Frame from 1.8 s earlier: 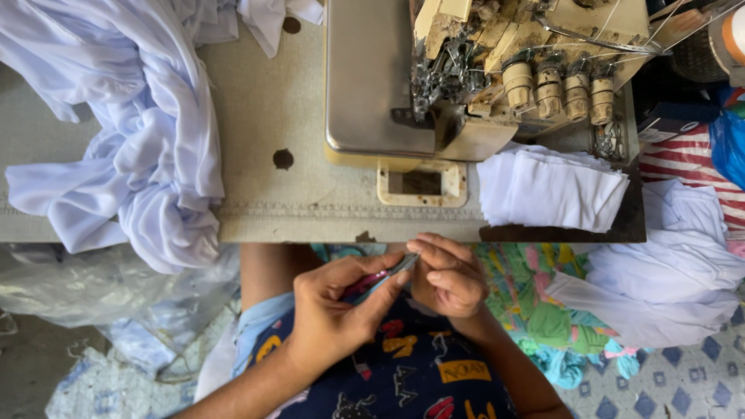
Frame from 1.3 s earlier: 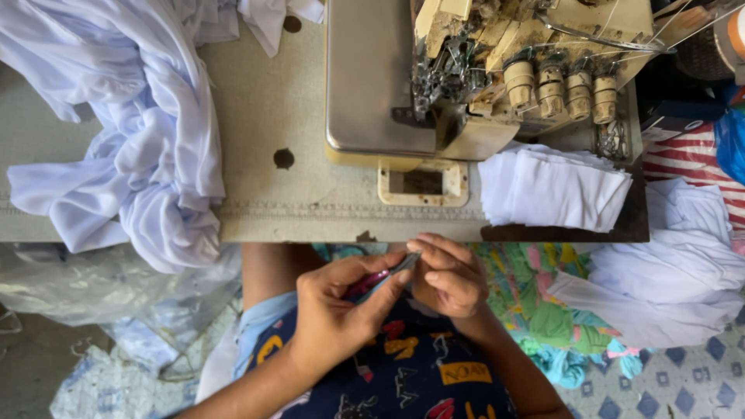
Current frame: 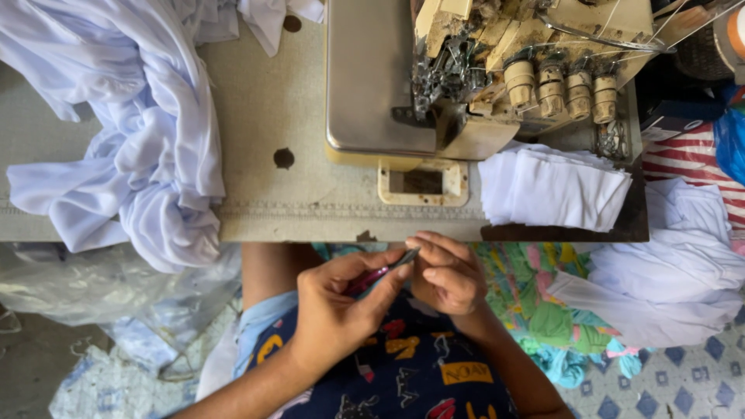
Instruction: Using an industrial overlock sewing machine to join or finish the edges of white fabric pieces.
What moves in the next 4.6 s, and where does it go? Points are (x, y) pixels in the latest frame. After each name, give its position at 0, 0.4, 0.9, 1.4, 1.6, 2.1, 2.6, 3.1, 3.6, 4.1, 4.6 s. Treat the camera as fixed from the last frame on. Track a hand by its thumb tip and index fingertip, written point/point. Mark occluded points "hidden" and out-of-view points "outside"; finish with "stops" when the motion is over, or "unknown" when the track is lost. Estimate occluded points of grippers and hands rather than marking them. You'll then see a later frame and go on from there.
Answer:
pink and blue thread snips: (376, 276) (376, 275) (376, 281) (377, 279) (378, 278) (378, 276) (376, 276) (387, 315) (381, 306) (384, 306) (387, 303)
left hand: (405, 274)/(405, 255) (404, 273)/(404, 255) (401, 282)/(397, 261) (403, 279)/(401, 257) (405, 276)/(402, 257) (405, 275)/(403, 255) (405, 274)/(406, 253) (414, 321)/(413, 304) (405, 317)/(401, 290) (409, 317)/(402, 292) (413, 309)/(405, 282)
right hand: (405, 274)/(432, 272) (404, 273)/(431, 271) (406, 274)/(433, 273) (406, 276)/(433, 274) (405, 279)/(433, 274) (406, 278)/(432, 272) (405, 283)/(429, 274) (434, 242)/(451, 260) (463, 269)/(479, 262) (458, 275)/(482, 267) (441, 273)/(470, 284)

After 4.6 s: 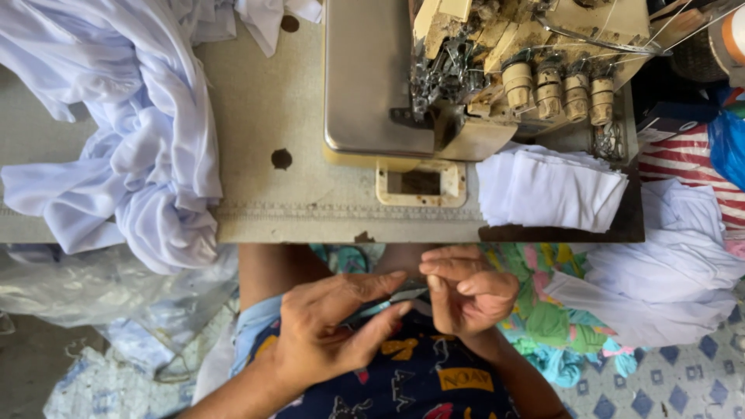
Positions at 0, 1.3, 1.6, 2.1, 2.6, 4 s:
left hand: (408, 310)/(401, 283) (404, 295)/(398, 272) (405, 294)/(400, 271) (406, 288)/(400, 273) (408, 288)/(401, 273) (406, 325)/(382, 251)
right hand: (437, 273)/(466, 284) (432, 272)/(459, 281) (433, 269)/(459, 280) (433, 265)/(456, 281) (431, 267)/(456, 280) (425, 267)/(412, 267)

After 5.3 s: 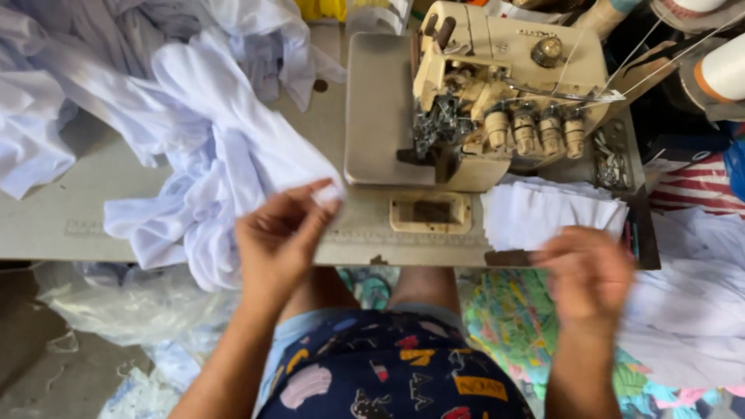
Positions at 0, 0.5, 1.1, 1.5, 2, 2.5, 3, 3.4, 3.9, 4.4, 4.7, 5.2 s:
white garment: (250, 134) (306, 190) (332, 213) (339, 207) (343, 213) (316, 209) (325, 194) stops
white fabric strip: (556, 218) (556, 218) (556, 218) (556, 218) (556, 218) (556, 218) (556, 218) (556, 218) (565, 211) (581, 210) (588, 210) (586, 224)
left hand: (334, 204)/(329, 185) (365, 253)/(357, 253) (380, 255)/(384, 217) (242, 172)/(240, 154) (374, 138)/(356, 88) (395, 176)/(401, 161) (460, 229)/(464, 223) (521, 246)/(535, 242) (523, 237)/(537, 224) (543, 210)/(558, 204) (534, 204)/(593, 174) (539, 213)/(549, 206)
right hand: (566, 255)/(563, 235) (366, 264)/(380, 254) (385, 244)/(377, 211) (447, 195)/(470, 201) (380, 295)/(371, 291) (391, 314)/(379, 312) (443, 302)/(437, 297) (582, 254)/(589, 245) (583, 252)/(587, 244) (568, 254)/(587, 235) (636, 213)/(643, 209) (635, 240)/(646, 233)

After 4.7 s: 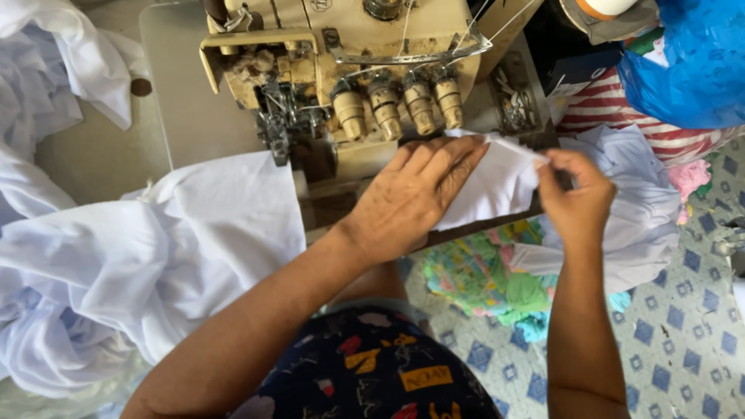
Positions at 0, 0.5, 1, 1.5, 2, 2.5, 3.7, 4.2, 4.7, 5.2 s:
white garment: (169, 247) (169, 247) (169, 247) (169, 247) (169, 247) (169, 247) (154, 243) (168, 251) (183, 242) (186, 250)
white fabric strip: (489, 177) (485, 200) (469, 174) (468, 186) (463, 187) (298, 264) (283, 270) (281, 253) (283, 240) (271, 250)
left hand: (431, 185)/(481, 143) (429, 206)/(437, 197) (408, 204)/(427, 188) (418, 221)/(428, 196) (426, 208)/(441, 203) (264, 220)/(258, 170) (317, 216)/(301, 156) (283, 270)/(310, 250) (292, 330)/(306, 298) (295, 340)/(298, 333)
right hand: (541, 160)/(547, 154) (543, 193)/(552, 184) (527, 166)/(531, 167) (537, 188)/(521, 182) (461, 209)/(487, 180) (344, 296)/(345, 250) (308, 293)/(305, 263) (329, 312)/(335, 272) (305, 308)/(308, 290) (338, 323)/(356, 303)

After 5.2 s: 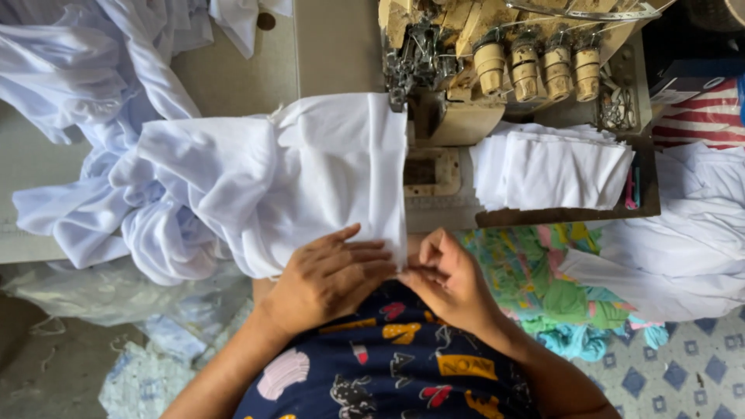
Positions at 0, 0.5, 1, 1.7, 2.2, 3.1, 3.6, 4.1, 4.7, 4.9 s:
white garment: (279, 180) (280, 181) (278, 168) (287, 161) (300, 153) (284, 131) (293, 186) (262, 170) (259, 171) (265, 164)
white fabric strip: (388, 184) (390, 184) (397, 206) (404, 197) (399, 158) (331, 54) (380, 175) (346, 194) (349, 203) (351, 203)
left hand: (387, 274)/(390, 269) (383, 294)/(399, 282) (384, 168)/(407, 150) (396, 179)/(416, 173) (405, 275)/(417, 210) (327, 106)/(345, 94) (421, 213)/(436, 194) (327, 221)/(310, 209) (367, 187)/(344, 212) (379, 230)/(353, 206)
right hand: (404, 278)/(424, 263) (403, 279)/(397, 269) (399, 315)/(391, 300) (411, 280)/(400, 280) (408, 237)/(410, 234) (465, 202)/(462, 197) (451, 212)/(451, 196) (362, 247)/(380, 202) (332, 242)/(366, 207) (382, 214)/(381, 203)

